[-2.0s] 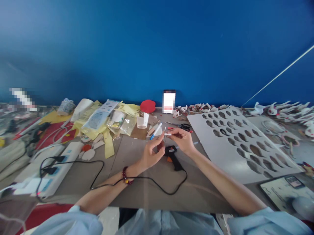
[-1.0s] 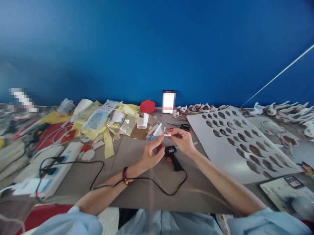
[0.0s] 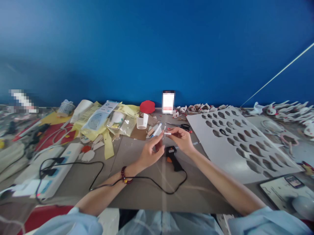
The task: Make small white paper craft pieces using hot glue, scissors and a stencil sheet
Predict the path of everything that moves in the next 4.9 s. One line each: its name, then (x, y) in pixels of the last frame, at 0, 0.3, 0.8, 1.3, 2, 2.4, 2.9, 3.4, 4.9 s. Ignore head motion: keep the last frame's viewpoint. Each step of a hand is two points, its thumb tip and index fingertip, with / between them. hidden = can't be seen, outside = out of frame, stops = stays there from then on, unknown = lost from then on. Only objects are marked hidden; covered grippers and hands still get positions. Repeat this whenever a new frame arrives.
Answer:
left hand: (163, 146)/(166, 132) (162, 144)/(162, 130) (164, 147)/(166, 132) (163, 146)/(166, 134) (163, 144)/(163, 133) (160, 142)/(160, 138) (160, 141)/(161, 138) (158, 140)/(161, 137) (159, 140)/(162, 140)

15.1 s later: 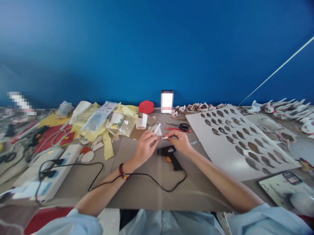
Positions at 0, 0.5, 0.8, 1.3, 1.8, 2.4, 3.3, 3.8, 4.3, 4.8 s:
small white paper craft piece: (165, 138) (168, 131) (170, 133) stops
black-handled scissors: (181, 126) (181, 126) (181, 126) (181, 126) (179, 125) (180, 126) (173, 136) (171, 139) (169, 140) (168, 139)
small brown-backed paper scrap: hidden hidden hidden hidden (150, 130) (155, 131) (151, 127) (156, 129) stops
left hand: (158, 139)/(161, 139) (150, 133)/(153, 126) (149, 130)/(150, 121) (151, 133)/(150, 129) (149, 131)/(149, 130) (154, 132)/(154, 128) (151, 129)/(148, 126) (156, 133)/(152, 131) stops
right hand: (165, 138)/(165, 137) (169, 133)/(168, 130) (171, 134)/(169, 129) (174, 134)/(169, 129) (181, 128)/(180, 128) (184, 128)/(182, 127) (168, 140)/(168, 135) (164, 144)/(168, 140) (165, 144)/(167, 140) (164, 146)/(169, 145)

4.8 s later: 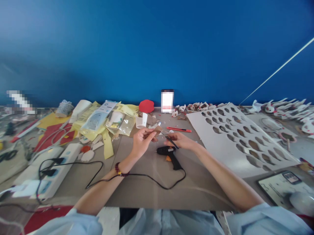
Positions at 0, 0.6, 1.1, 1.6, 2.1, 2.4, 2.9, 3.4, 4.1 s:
black-handled scissors: (168, 138) (168, 138) (168, 138) (167, 139) (167, 138) (167, 139) (167, 139) (166, 139) (178, 127)
small brown-backed paper scrap: (158, 130) (158, 130) (158, 130) (159, 133) (158, 132) (158, 133) (160, 135) (159, 134) (149, 132)
left hand: (156, 132)/(153, 131) (156, 132)/(153, 131) (157, 132)/(155, 131) (160, 135)/(157, 134) (159, 134)/(156, 133) (160, 136)/(158, 135) (161, 137)/(158, 136) (161, 137)/(159, 135) (153, 133)/(153, 131)
right hand: (164, 145)/(169, 144) (164, 144)/(170, 145) (164, 145)/(171, 146) (162, 145)/(170, 146) (162, 143)/(172, 146) (162, 144)/(168, 148) (161, 145)/(163, 147) (162, 143)/(170, 147) (170, 132)/(168, 133)

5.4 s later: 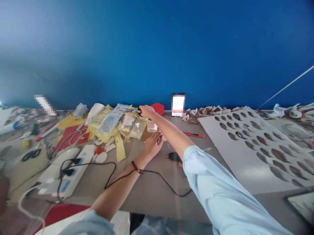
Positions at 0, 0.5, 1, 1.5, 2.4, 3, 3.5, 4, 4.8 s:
black-handled scissors: (139, 110) (142, 110) (140, 111) (139, 113) (195, 123) (190, 131) (190, 132) (188, 138) (183, 145)
small brown-backed paper scrap: hidden hidden hidden hidden (159, 133) (166, 137) (173, 140) (163, 131) (167, 135)
left hand: (161, 137)/(162, 137) (162, 137)/(163, 137) (162, 137)/(163, 137) (162, 137)/(163, 137) (161, 135)/(160, 135) (174, 147)/(176, 137) (173, 145)/(174, 142) (165, 134)/(164, 129) (172, 138)/(166, 133)
right hand: (141, 113)/(140, 112) (144, 112)/(142, 110) (144, 113)/(142, 110) (142, 115)/(142, 113) (185, 127)/(186, 128) (185, 138)/(182, 140) (185, 140)/(181, 141) (185, 145)/(187, 152) (181, 154)/(190, 158)

